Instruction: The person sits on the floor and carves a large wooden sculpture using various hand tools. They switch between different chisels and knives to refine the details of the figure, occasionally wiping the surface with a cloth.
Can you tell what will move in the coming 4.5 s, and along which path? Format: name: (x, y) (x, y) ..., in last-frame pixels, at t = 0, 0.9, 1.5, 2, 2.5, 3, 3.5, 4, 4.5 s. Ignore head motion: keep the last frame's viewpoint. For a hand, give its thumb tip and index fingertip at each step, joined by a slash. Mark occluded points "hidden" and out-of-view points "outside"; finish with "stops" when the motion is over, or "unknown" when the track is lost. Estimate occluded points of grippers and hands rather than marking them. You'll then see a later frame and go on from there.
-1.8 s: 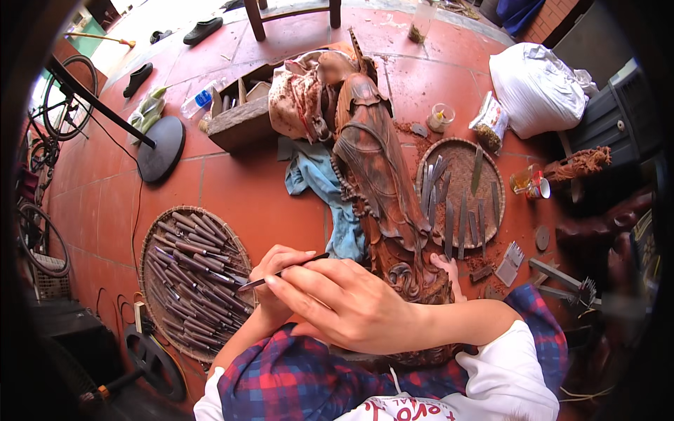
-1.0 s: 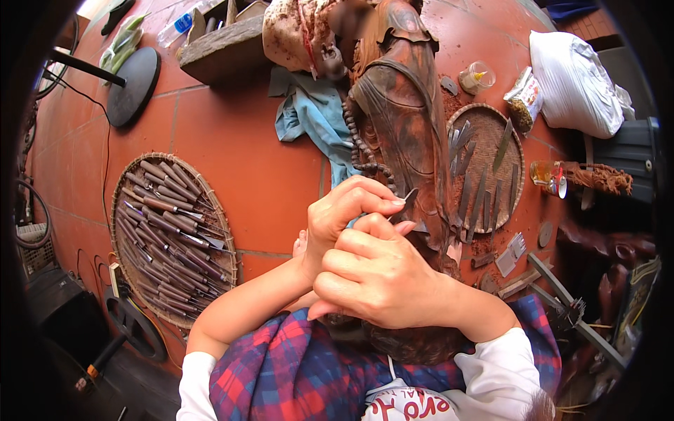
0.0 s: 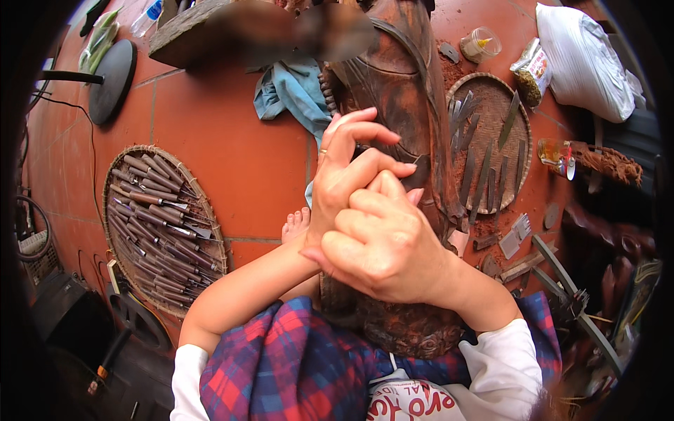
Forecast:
wide dark steel scraper blade: (415, 174) (417, 177) (415, 171) (417, 173) (415, 174) (415, 177) (408, 181) (406, 179) (400, 176)
left hand: (414, 196)/(398, 173) (407, 197)/(398, 168) (399, 198)/(388, 172) (404, 198)/(394, 174) (392, 201)/(375, 183) (403, 192)/(392, 171) (406, 190)/(387, 176) (398, 198)/(391, 170) (400, 197)/(389, 168)
right hand: (319, 256)/(343, 249) (316, 254)/(347, 251) (300, 238)/(334, 233) (317, 252)/(334, 240) (314, 244)/(342, 241) (311, 250)/(340, 245) (325, 269)/(339, 259) (304, 270)/(338, 265) (295, 264)/(332, 259)

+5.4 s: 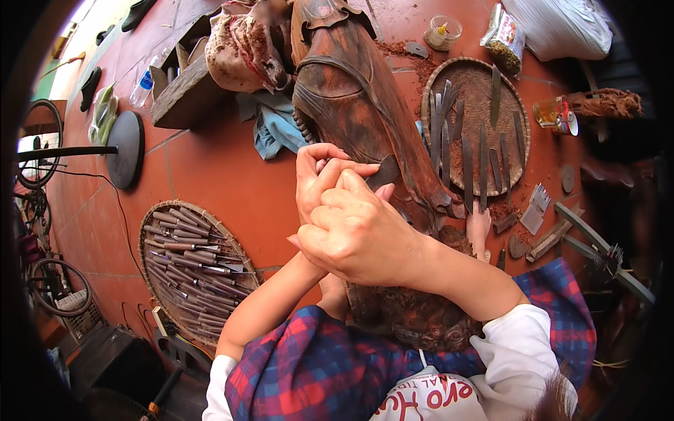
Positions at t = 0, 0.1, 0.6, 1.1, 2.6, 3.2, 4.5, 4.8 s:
wide dark steel scraper blade: (384, 174) (366, 186) (370, 186) (375, 185) hidden (397, 203) (392, 208) (390, 216)
left hand: (380, 195)/(361, 178) (376, 202)/(353, 187) (381, 219)/(363, 197) (379, 204)/(355, 191) (371, 282)/(361, 253) (403, 219)/(380, 203) (382, 222)/(366, 204) (382, 226)/(369, 205)
right hand: (300, 255)/(322, 245) (297, 265)/(317, 252) (298, 270)/(320, 262) (301, 263)/(317, 256) (287, 332)/(311, 316) (306, 252)/(326, 244) (291, 256)/(321, 252) (280, 294)/(312, 271)

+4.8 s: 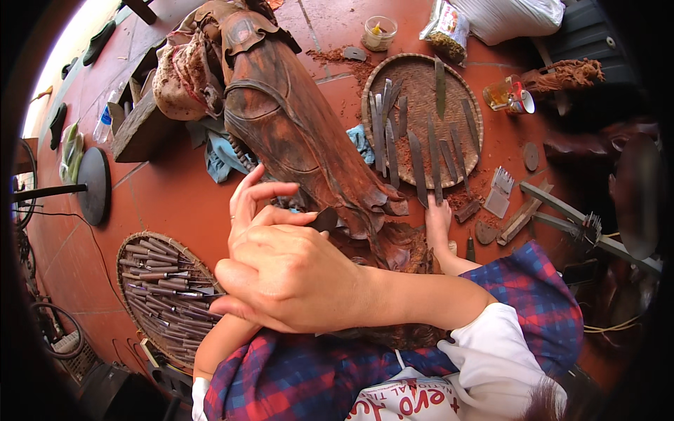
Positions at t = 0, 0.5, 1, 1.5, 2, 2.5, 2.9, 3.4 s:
wide dark steel scraper blade: (323, 221) (450, 121) (419, 147) stops
flat grey steel scraper blade: (449, 160) (449, 160) (449, 160) (449, 155) (466, 103) (337, 234) (271, 231) (298, 254)
left hand: (319, 232)/(303, 212) (282, 245)/(273, 213) (261, 244)/(259, 232) (251, 238)/(252, 229) (250, 238)/(247, 230) (283, 270)/(264, 234) (273, 254)/(263, 254) (315, 273)/(314, 249)
right hand: (223, 306)/(247, 282) (441, 93)/(439, 85) (439, 131)/(445, 127) (448, 161)/(457, 158) (484, 100)/(479, 73) (392, 191)/(367, 214) (316, 273)/(301, 224) (303, 342)/(278, 319)

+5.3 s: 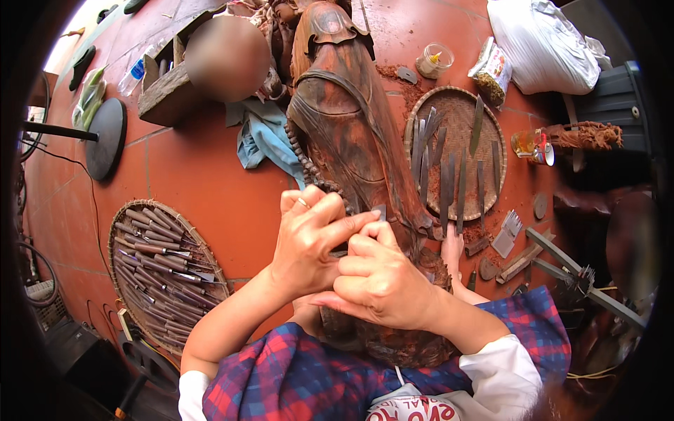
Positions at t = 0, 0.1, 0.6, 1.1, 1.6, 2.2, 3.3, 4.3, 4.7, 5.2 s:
flat grey steel scraper blade: (376, 216) (380, 200) (375, 194) (378, 205) (386, 220) (386, 211) (361, 227) (380, 207) (394, 222) (389, 211)
left hand: (363, 243)/(375, 205) (364, 233)/(377, 193) (359, 235)/(373, 190) (361, 254)/(373, 200) (370, 265)/(384, 217) (371, 252)/(384, 206) (357, 249)/(360, 229) (370, 240)/(379, 202) (388, 256)/(398, 222) (379, 241)/(389, 212)
right hand: (317, 300)/(347, 289) (315, 285)/(345, 276) (321, 297)/(343, 280) (330, 306)/(355, 288) (358, 319)/(374, 300) (355, 312)/(375, 293) (312, 332)/(329, 308) (331, 307)/(362, 289) (364, 319)/(396, 301) (341, 305)/(372, 288)

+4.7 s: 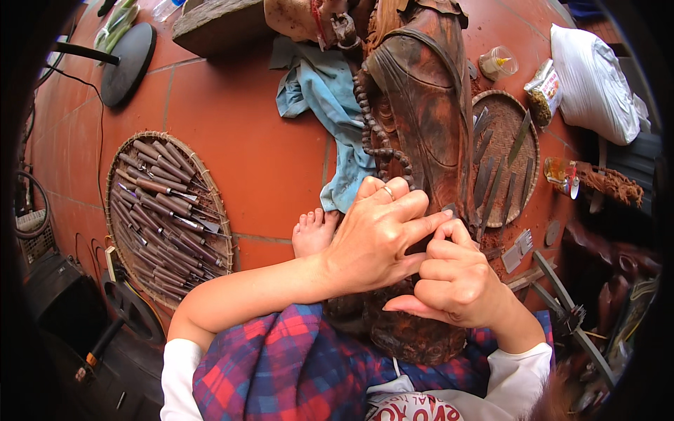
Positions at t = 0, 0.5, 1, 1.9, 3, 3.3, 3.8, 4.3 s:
flat grey steel scraper blade: (448, 214) (447, 201) (447, 197) (446, 189) (434, 213) (431, 209) (423, 226) (359, 293)
left hand: (430, 247)/(452, 215) (425, 229)/(445, 202) (437, 216)/(449, 192) (417, 216)/(442, 186) (397, 220)/(420, 196) (396, 229)/(422, 198) (394, 239)/(420, 214) (348, 318)/(339, 315)
right hand: (393, 310)/(431, 297) (373, 291)/(410, 278) (376, 279)/(417, 268) (361, 287)/(406, 274) (331, 265)/(354, 253) (334, 272)/(361, 261) (333, 305)/(359, 288) (395, 329)/(386, 288)

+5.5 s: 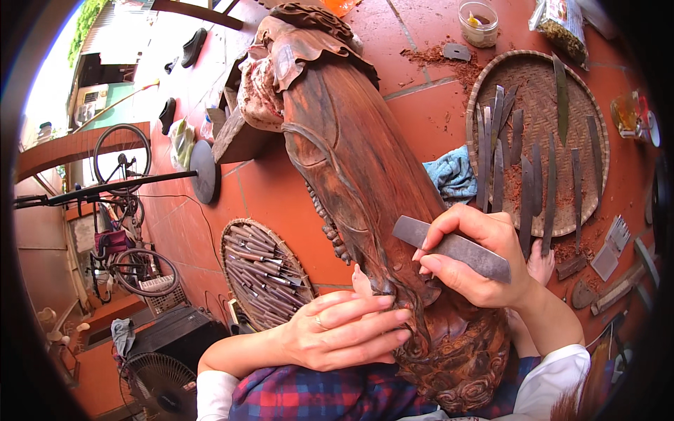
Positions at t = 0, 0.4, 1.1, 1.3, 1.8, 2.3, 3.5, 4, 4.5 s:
flat grey steel scraper blade: (451, 247) (434, 243) (445, 255) (431, 230) (471, 289) (570, 285) (591, 203) (565, 193) (564, 194)
left hand: (384, 349)/(400, 329) (437, 360)/(480, 334) (453, 368)/(506, 327) (450, 361)/(497, 313) (411, 405)/(451, 408) (336, 371)/(361, 355) (341, 355)/(346, 366) (351, 347)/(357, 352) (361, 347)/(368, 351)
right hand: (424, 253)/(427, 245) (412, 250)/(406, 242) (432, 252)/(431, 265) (419, 235)/(420, 243) (471, 280)/(470, 304) (568, 327)/(581, 249) (587, 210)/(583, 204) (566, 197)/(570, 198) (581, 209)/(592, 210)

